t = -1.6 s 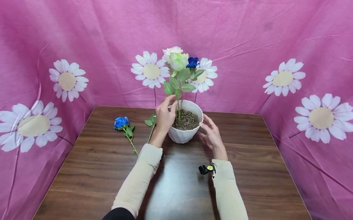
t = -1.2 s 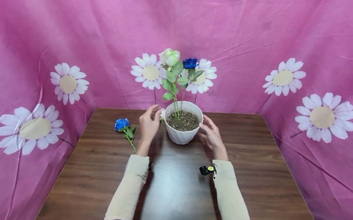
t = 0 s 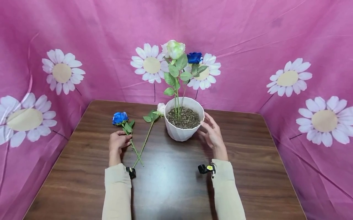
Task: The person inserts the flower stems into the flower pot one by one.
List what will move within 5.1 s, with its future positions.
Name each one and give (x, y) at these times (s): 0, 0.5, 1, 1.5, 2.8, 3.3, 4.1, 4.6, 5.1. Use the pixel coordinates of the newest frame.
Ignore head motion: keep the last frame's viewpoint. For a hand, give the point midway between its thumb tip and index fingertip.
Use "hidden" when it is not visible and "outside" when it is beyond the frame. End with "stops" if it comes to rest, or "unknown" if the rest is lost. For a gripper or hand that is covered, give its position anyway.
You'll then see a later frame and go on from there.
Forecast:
bright blue rose: (129, 136) (130, 131) (130, 123) (133, 121) (135, 109) (138, 96) (148, 92) (160, 91) (170, 91)
left hand: (131, 135) (130, 129) (131, 122) (134, 119) (137, 108) (142, 97) (153, 93) (164, 94) (175, 96)

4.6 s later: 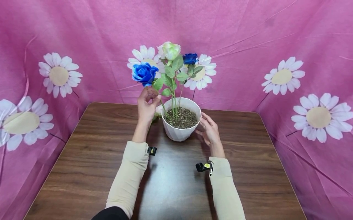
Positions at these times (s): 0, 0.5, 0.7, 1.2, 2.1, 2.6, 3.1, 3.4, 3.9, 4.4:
bright blue rose: (157, 92) (167, 92) (169, 93) (168, 95) (168, 95) (172, 94) (159, 91) (162, 90) stops
left hand: (161, 94) (171, 96) (173, 97) (172, 98) (172, 98) (175, 98) (169, 102) (160, 104) (146, 112) (146, 124)

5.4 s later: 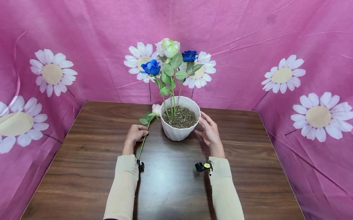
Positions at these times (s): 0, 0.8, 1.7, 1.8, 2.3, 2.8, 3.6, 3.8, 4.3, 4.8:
pale pink rose: (147, 131) (140, 129) (136, 113) (137, 113) (139, 109) (148, 102) (160, 94) (165, 92) (177, 87) (186, 85)
left hand: (150, 131) (143, 125) (141, 109) (140, 108) (139, 103) (150, 100) (165, 96) (170, 95) (180, 89) (185, 86)

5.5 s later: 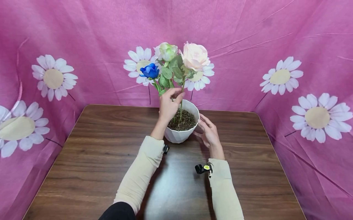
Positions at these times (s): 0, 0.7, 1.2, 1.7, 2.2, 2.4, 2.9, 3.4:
pale pink rose: (183, 87) (183, 90) (178, 94) (179, 95) (176, 94) (176, 94) (182, 93) (188, 87)
left hand: (187, 91) (187, 95) (182, 98) (183, 99) (179, 98) (180, 98) (186, 98) (169, 105)
right hand: (203, 117) (203, 117) (203, 117) (202, 117) (202, 117) (202, 117) (203, 116) (211, 115)

